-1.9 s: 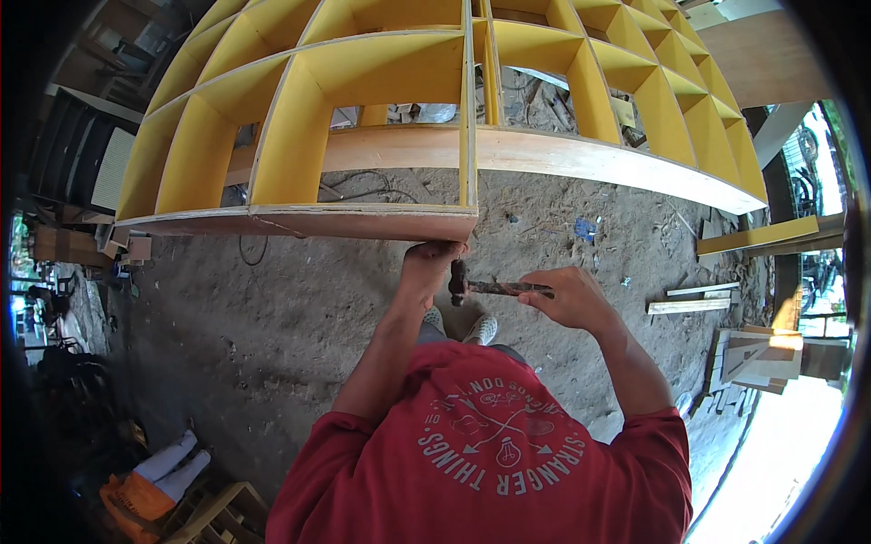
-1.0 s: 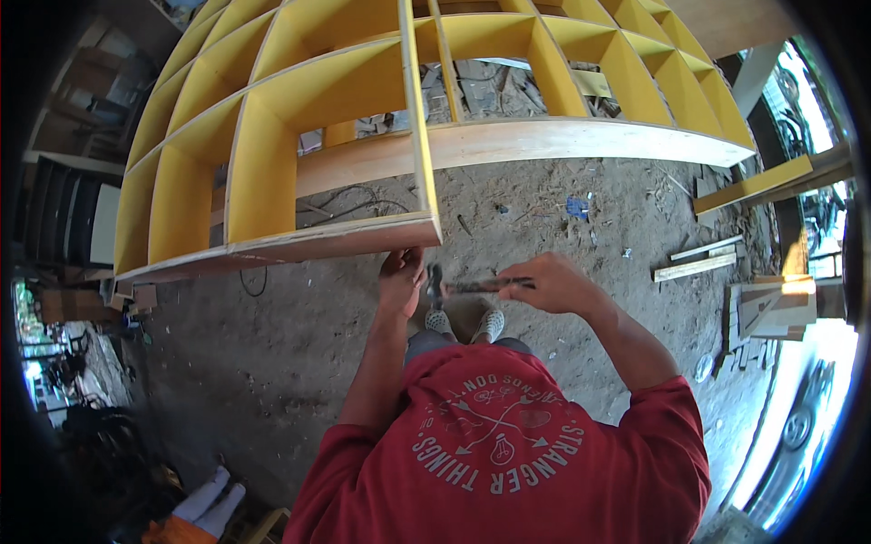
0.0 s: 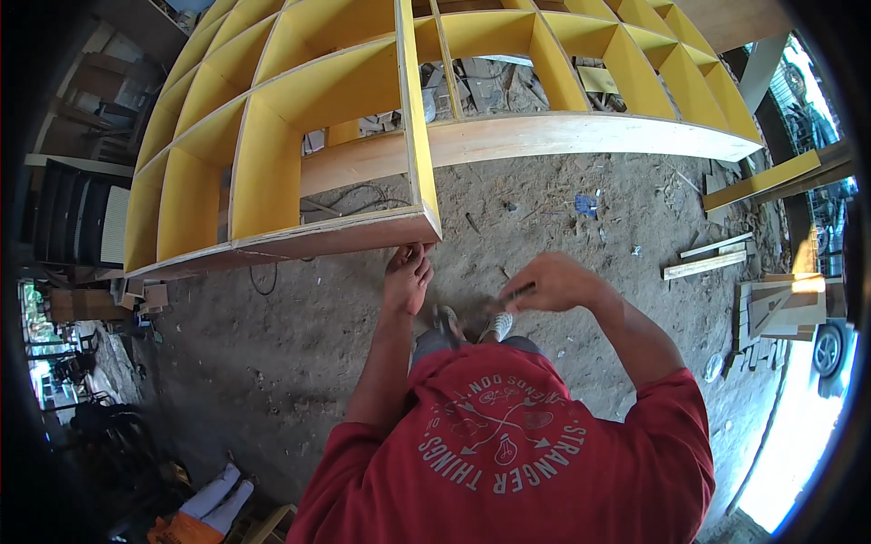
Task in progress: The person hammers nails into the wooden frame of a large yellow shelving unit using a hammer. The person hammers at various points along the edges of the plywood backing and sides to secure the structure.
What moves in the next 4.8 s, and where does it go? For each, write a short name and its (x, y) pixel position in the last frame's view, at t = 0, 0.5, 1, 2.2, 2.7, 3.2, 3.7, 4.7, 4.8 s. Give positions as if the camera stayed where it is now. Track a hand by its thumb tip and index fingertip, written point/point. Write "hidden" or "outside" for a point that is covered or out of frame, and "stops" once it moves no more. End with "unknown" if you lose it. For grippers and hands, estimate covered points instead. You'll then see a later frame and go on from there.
ball-peen hammer: (482, 311) (481, 311) (471, 274) (487, 280) (489, 288) (477, 281) (475, 278) (484, 328) (474, 267)
left hand: (418, 245)/(422, 239) (403, 252)/(413, 244) (408, 275)/(406, 264) (424, 261)/(426, 255) (436, 247)/(439, 243) (434, 240)/(437, 240) (435, 237)/(438, 238) (415, 243)/(429, 232) (415, 242)/(430, 231)
right hand: (510, 310)/(507, 293) (509, 299)/(506, 284) (509, 281)/(504, 264) (521, 290)/(518, 271) (522, 299)/(521, 278) (516, 298)/(511, 277) (513, 295)/(508, 275) (520, 309)/(506, 292) (515, 288)/(507, 270)

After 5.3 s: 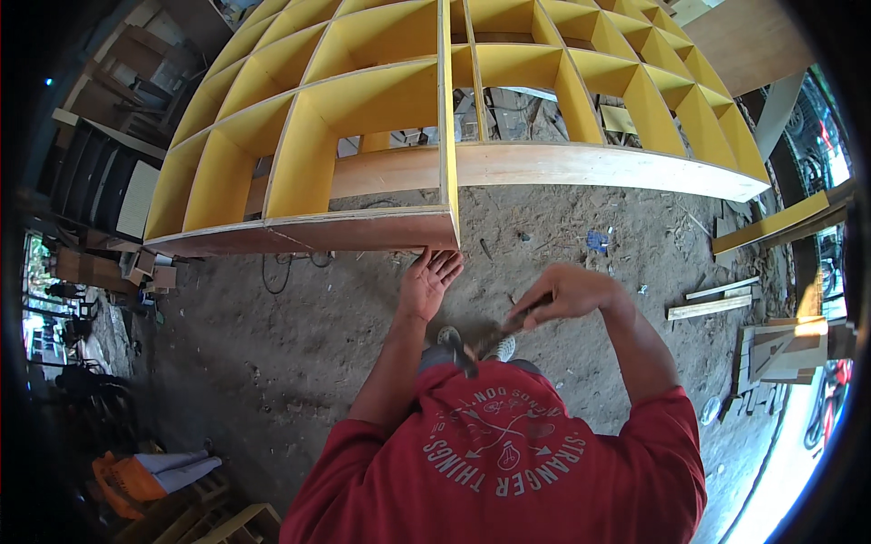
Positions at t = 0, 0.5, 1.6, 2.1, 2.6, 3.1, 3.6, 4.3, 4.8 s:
ball-peen hammer: (495, 337) (484, 300) (291, 294) (219, 300) (182, 270) (189, 200) (212, 171) stops
left hand: (425, 248)/(445, 244) (422, 267)/(439, 253) (299, 327)/(310, 320) (233, 319)/(242, 314) (196, 284)/(204, 280) (170, 225)/(177, 224) (213, 155)/(216, 157) (269, 83)/(274, 80) (267, 87)/(271, 83)
right hand: (523, 307)/(511, 292) (520, 297)/(511, 282) (306, 325)/(311, 318) (225, 311)/(232, 304) (183, 278)/(192, 274) (182, 214)/(187, 221) (202, 183)/(204, 188) (199, 174)/(198, 177) (197, 169)/(198, 173)

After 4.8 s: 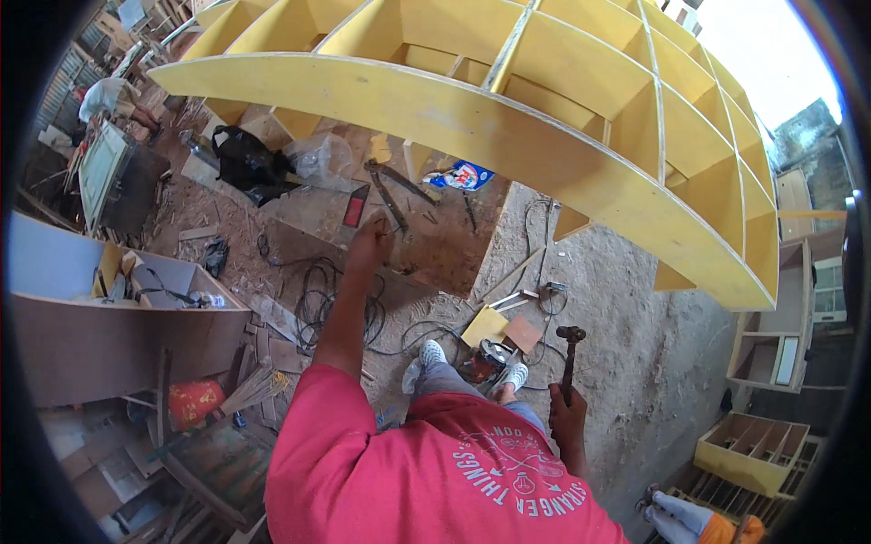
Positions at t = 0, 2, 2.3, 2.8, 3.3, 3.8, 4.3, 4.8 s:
ball-peen hammer: (569, 363) (709, 405) (739, 339) (758, 226) (746, 157) (728, 118) stops
small metal nail: hidden hidden hidden hidden hidden (762, 109) (735, 101) (734, 102)
left hand: (387, 236)/(387, 223) (749, 246)/(745, 242) (741, 242)/(737, 242) (741, 245)/(738, 245) (791, 189)/(789, 185) (761, 110)/(761, 109) (734, 97)/(732, 97) (733, 98)/(732, 99)
right hand: (555, 389)/(551, 393) (697, 410)/(694, 407) (731, 349)/(727, 348) (754, 236)/(749, 237) (744, 166)/(740, 168) (730, 129)/(724, 130) stops

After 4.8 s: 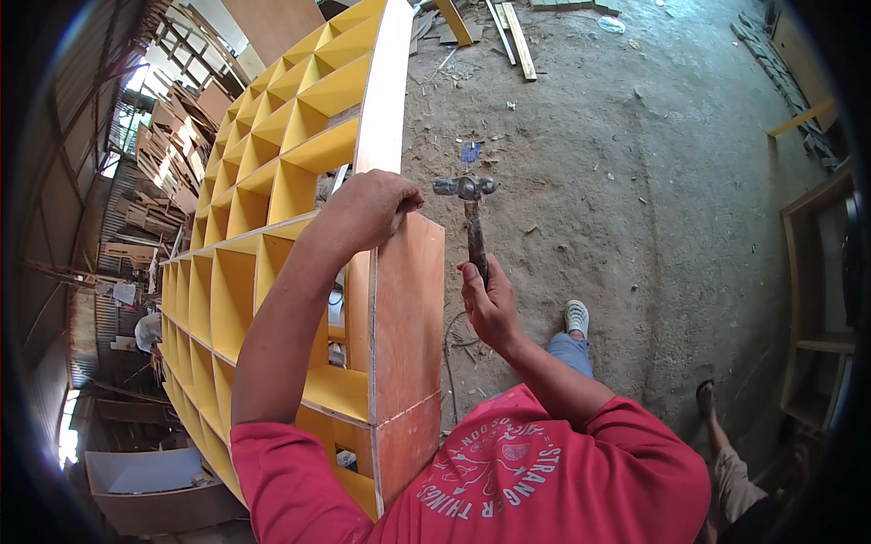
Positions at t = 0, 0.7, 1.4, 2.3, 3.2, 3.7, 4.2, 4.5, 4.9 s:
ball-peen hammer: (474, 224) (488, 240) (463, 236) (508, 230) (459, 240) (543, 223) (454, 241) (518, 237) (453, 242)
left hand: (403, 206)/(410, 202) (398, 211)/(410, 205) (400, 211)/(409, 207) (374, 215)/(389, 202) (385, 214)/(397, 198) (380, 216)/(390, 202) (378, 218)/(396, 199) (381, 212)/(399, 186) (375, 218)/(395, 190)
right hand: (465, 267)/(461, 271) (474, 277)/(469, 281) (467, 275)/(468, 280) (484, 272)/(479, 275) (476, 282)/(475, 283) (502, 271)/(495, 270) (470, 280)/(469, 279) (484, 278)/(481, 279) (460, 284)/(463, 283)

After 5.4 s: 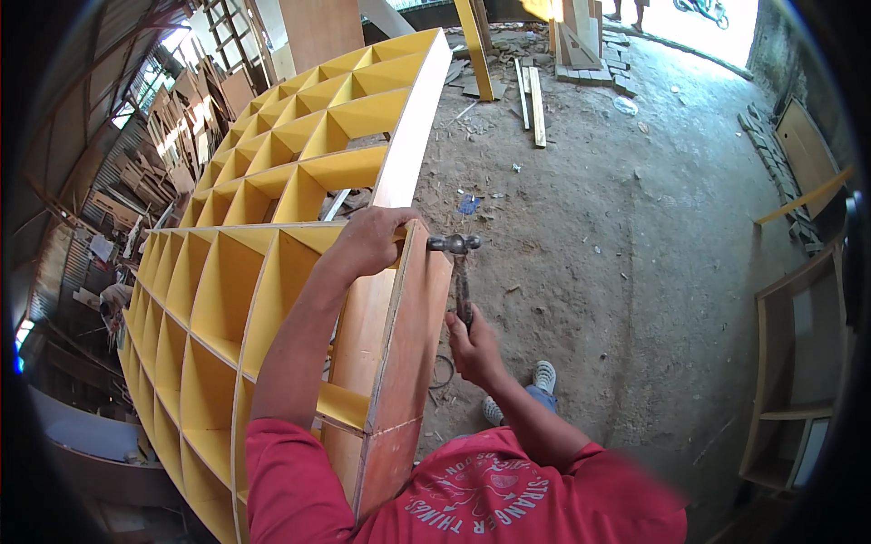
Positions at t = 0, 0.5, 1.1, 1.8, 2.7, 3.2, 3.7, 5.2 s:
ball-peen hammer: (461, 277) (509, 259) (542, 223) (448, 250) (462, 389) (438, 398) (449, 403) (482, 447)
left hand: (407, 239)/(414, 228) (399, 239)/(417, 225) (380, 239)/(379, 226) outside outside outside outside outside
right hand: (455, 313)/(459, 320) (504, 301)/(506, 309) (548, 266)/(554, 271) (463, 302)/(466, 296) (474, 423)/(474, 422) (446, 418)/(444, 406) (460, 412)/(450, 402) (495, 455)/(503, 447)

